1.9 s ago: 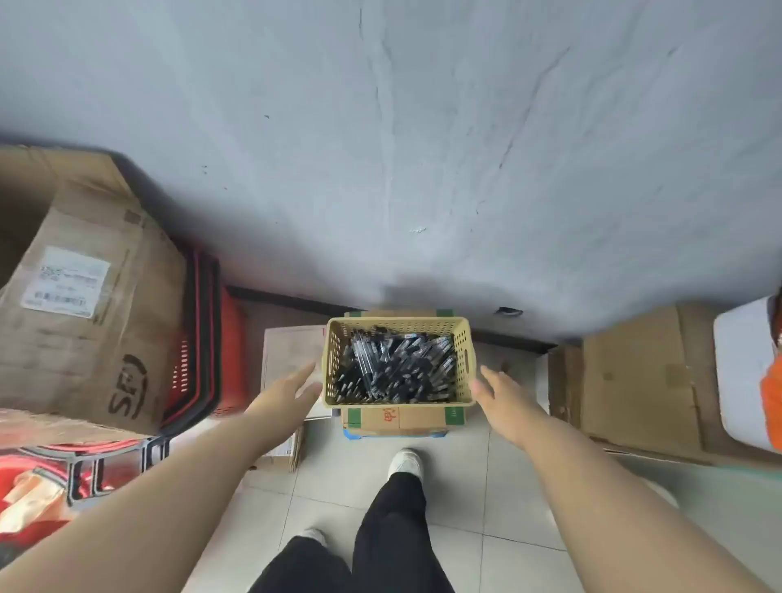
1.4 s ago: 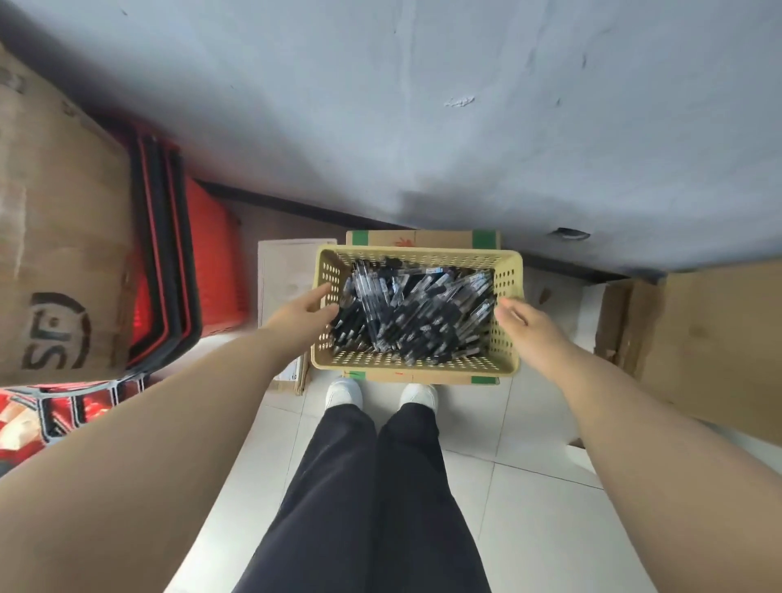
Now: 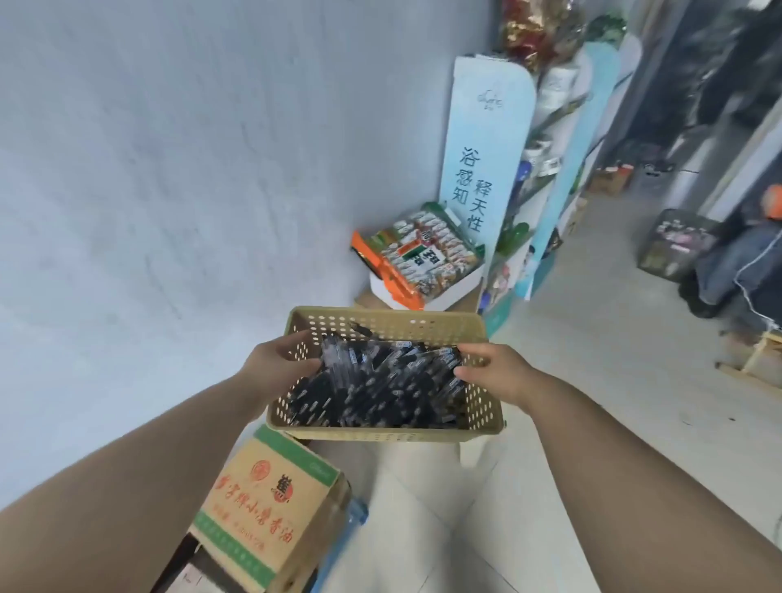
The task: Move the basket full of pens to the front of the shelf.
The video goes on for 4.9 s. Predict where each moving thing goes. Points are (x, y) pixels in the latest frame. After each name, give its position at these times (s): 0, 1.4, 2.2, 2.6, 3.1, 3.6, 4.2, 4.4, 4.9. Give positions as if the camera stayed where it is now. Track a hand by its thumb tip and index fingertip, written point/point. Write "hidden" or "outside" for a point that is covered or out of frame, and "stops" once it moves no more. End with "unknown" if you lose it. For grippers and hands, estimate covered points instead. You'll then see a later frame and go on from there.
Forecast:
yellow plastic basket of pens: (386, 375) outside outside outside outside outside outside outside outside
left hand: (320, 365)/(312, 334) outside outside outside outside outside outside outside outside
right hand: (453, 372)/(455, 346) outside outside outside outside outside outside outside outside

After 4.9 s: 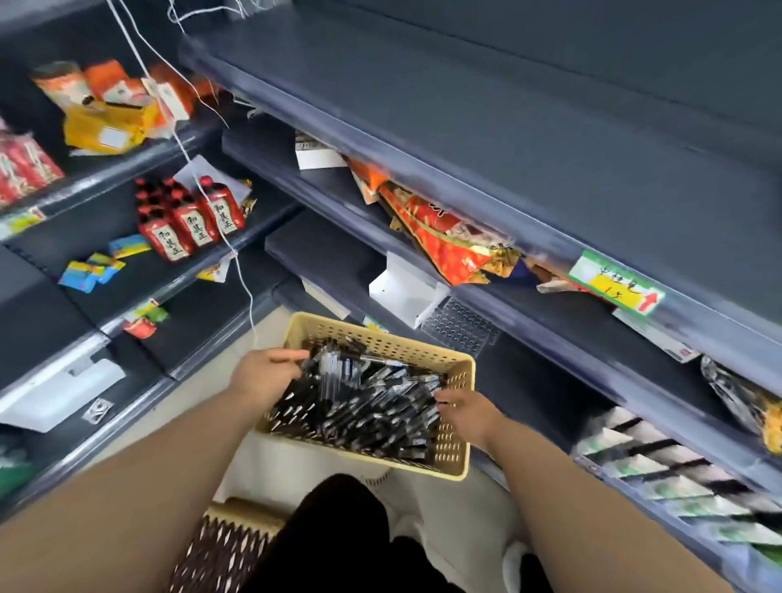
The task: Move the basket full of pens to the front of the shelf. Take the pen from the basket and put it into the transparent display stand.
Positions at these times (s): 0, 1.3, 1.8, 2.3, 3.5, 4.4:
left hand: (300, 371)/(310, 348) (319, 346)/(329, 335) (318, 364)/(323, 354) (317, 379)/(325, 372) (334, 374)/(344, 370) (342, 371)/(349, 369)
right hand: (440, 406)/(430, 397) (388, 388)/(385, 396) (376, 399)/(381, 400) (375, 421)/(374, 423) (384, 417)/(384, 423) (391, 407)/(400, 413)

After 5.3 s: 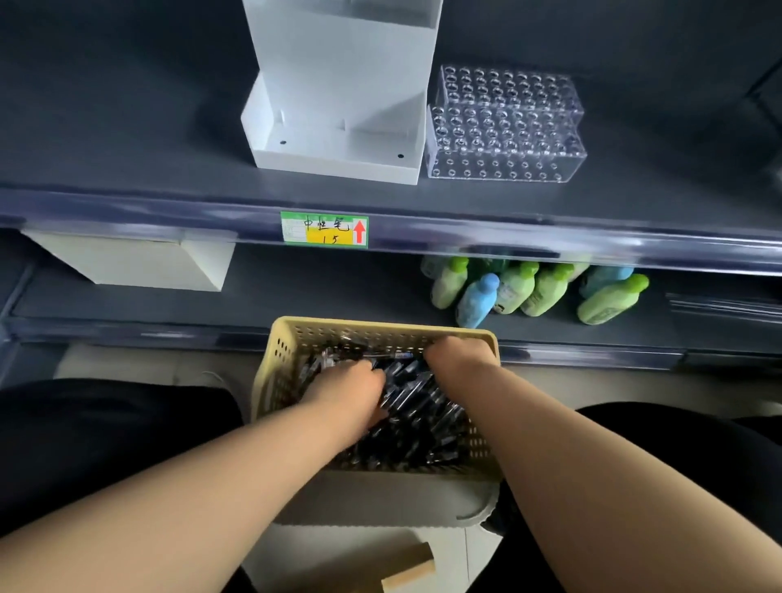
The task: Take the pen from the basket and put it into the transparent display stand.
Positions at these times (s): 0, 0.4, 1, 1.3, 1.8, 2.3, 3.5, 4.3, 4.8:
transparent pen display stand: (505, 147) (505, 147) (505, 147) (505, 147) (512, 145) (504, 163) (501, 169) (507, 176) (507, 176)
black and clear gel pen: hidden hidden (503, 194) (643, 9) (642, 54) (614, 90) (603, 114) (595, 115) (593, 117)
black and clear gel pen: hidden hidden (400, 226) (392, 47) (504, 11) (492, 65) (451, 87) (607, 31) (617, 61)
left hand: (384, 402)/(372, 381) (336, 389)/(347, 379) (381, 292)/(390, 267) (443, 113)/(442, 104) (525, 62)/(524, 70) (493, 108)/(488, 117) (447, 137)/(435, 144) (609, 43)/(610, 45) (615, 80)/(611, 66)
right hand: (450, 367)/(437, 360) (452, 365)/(440, 365) (537, 185)/(560, 179) outside (671, 23)/(672, 12) (646, 58)/(635, 50) (632, 94)/(615, 77) (612, 84)/(606, 52) (604, 82)/(603, 66)

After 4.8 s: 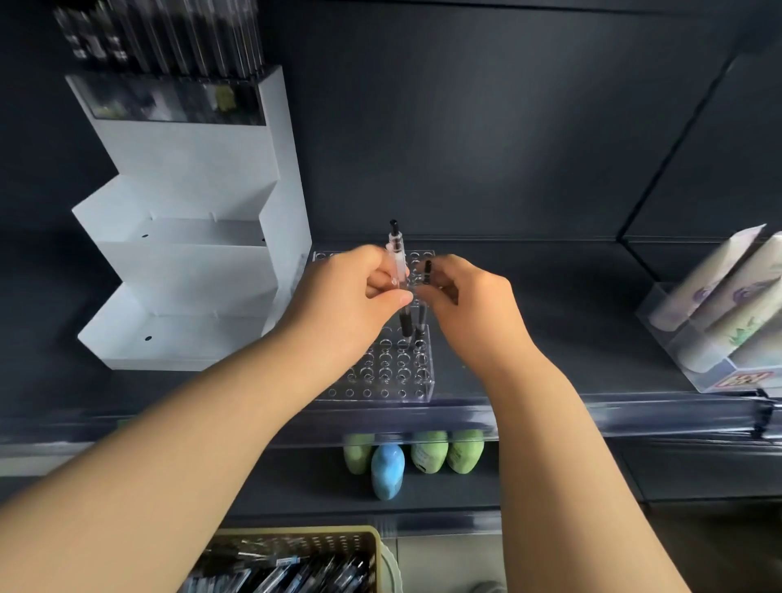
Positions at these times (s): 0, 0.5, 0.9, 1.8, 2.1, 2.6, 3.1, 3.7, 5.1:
black and clear gel pen: (401, 279) (409, 281) (425, 283) (427, 317) stops
black and clear gel pen: hidden hidden hidden hidden hidden hidden hidden (249, 580) (432, 276)
left hand: (410, 290)/(404, 278) (419, 296)/(411, 280) (428, 296)/(426, 282) (432, 327)/(417, 318) (389, 345)/(376, 306) outside/(216, 554) outside outside (265, 447)/(274, 430)
right hand: (416, 282)/(419, 265) (426, 284)/(428, 277) (451, 284)/(450, 264) (466, 291)/(462, 272) (449, 315)/(452, 297) outside/(320, 561) outside (276, 563)/(287, 527) (414, 277)/(410, 294)

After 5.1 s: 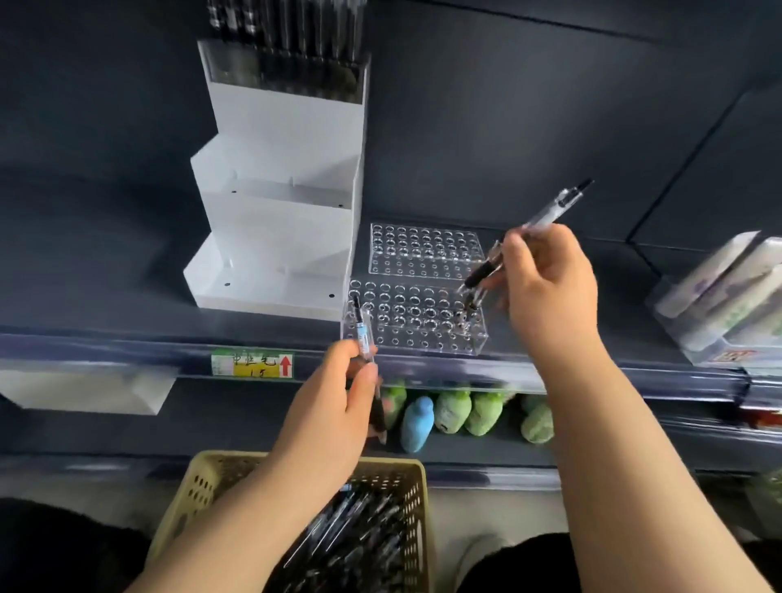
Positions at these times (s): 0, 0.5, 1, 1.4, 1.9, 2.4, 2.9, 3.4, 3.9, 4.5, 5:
black and clear gel pen: (528, 234) (516, 256) (498, 278) (493, 286) (493, 286) (492, 286) (491, 288) stops
black and clear gel pen with blue label: (369, 364) (457, 278) (472, 279) (472, 278) (481, 279) (470, 276) (502, 284) (492, 298) stops
left hand: (377, 361)/(386, 348) (463, 285)/(461, 265) (474, 288)/(476, 269) (473, 285)/(473, 264) (476, 284)/(479, 269) (467, 282)/(469, 268) (497, 290)/(498, 271) (488, 305)/(487, 293) (448, 325)/(447, 301) (265, 488)/(279, 459) (257, 553)/(261, 538)
right hand: (509, 235)/(509, 246) (506, 257)/(518, 255) (493, 277)/(499, 277) (488, 270)/(497, 274) (490, 277)/(498, 284) (490, 274)/(494, 279) (506, 294)/(505, 293) (504, 302)/(502, 301) (501, 320)/(501, 318) (381, 493)/(376, 482) (342, 564)/(328, 544)

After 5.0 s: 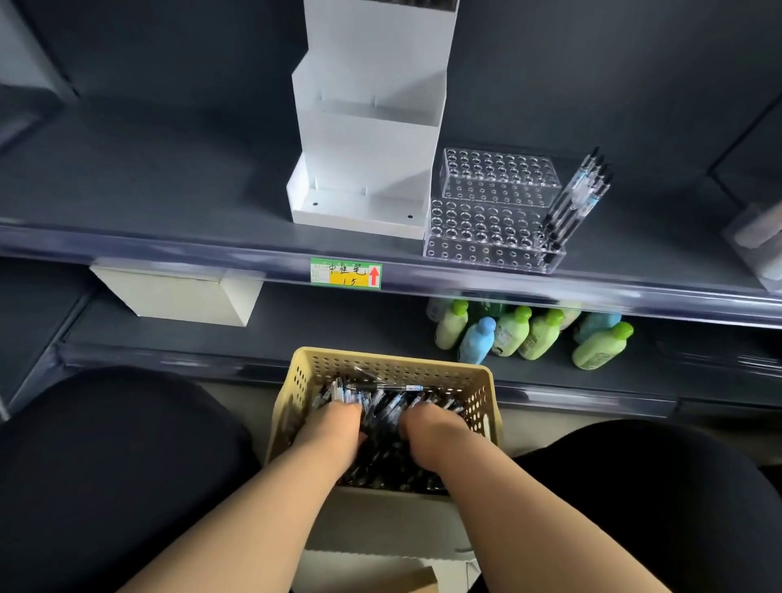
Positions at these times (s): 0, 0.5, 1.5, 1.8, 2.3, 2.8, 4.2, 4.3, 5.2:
black and clear gel pen: hidden (391, 394) (457, 309) (597, 134) (566, 150) (559, 183) stops
black and clear gel pen: hidden hidden (387, 325) (449, 261) (538, 152) (546, 148) (540, 174) (540, 174) (555, 189)
left hand: (350, 429)/(351, 420) (360, 413)/(362, 408) (397, 337)/(396, 322) (457, 270)/(454, 234) (545, 135)/(539, 126) (554, 129)/(552, 110) (561, 178)/(551, 178) (561, 176)/(551, 176) (559, 182)/(549, 184)
right hand: (422, 441)/(407, 428) (400, 375)/(406, 364) (450, 301)/(455, 308) (608, 110)/(626, 104) (578, 119)/(578, 121) (581, 127)/(569, 119) (554, 130)/(543, 131) (556, 128)/(542, 125) (573, 141)/(560, 143)

